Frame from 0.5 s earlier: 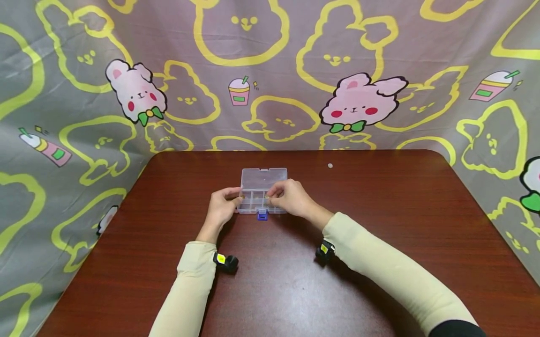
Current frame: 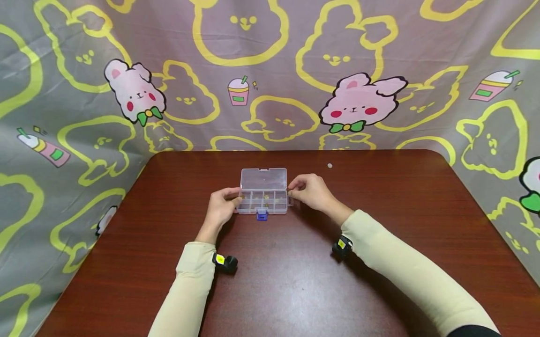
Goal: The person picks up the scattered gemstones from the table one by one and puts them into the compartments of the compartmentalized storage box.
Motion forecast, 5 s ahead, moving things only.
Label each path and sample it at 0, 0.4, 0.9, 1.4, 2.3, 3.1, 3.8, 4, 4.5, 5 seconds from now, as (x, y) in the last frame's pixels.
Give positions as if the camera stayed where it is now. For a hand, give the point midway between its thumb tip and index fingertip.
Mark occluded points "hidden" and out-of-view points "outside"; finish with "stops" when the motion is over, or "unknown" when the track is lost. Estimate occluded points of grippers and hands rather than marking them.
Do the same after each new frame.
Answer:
small pale round gemstone: (330, 166) (330, 166) (330, 166) (330, 166) (330, 165) (329, 167) (330, 167) (330, 169) (329, 170) (337, 174)
right hand: (290, 192) (311, 188) (322, 180) (329, 172) (330, 167) (329, 167) (330, 168) (330, 169) (331, 171) (338, 174)

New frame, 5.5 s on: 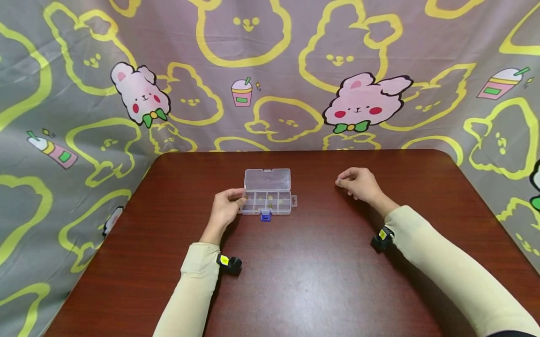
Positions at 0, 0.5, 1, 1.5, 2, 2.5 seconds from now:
small pale round gemstone: (338, 182) (327, 192) (311, 199) (294, 203) (284, 203) (282, 204)
right hand: (338, 181) (326, 192) (310, 200) (292, 204) (283, 203) (281, 205)

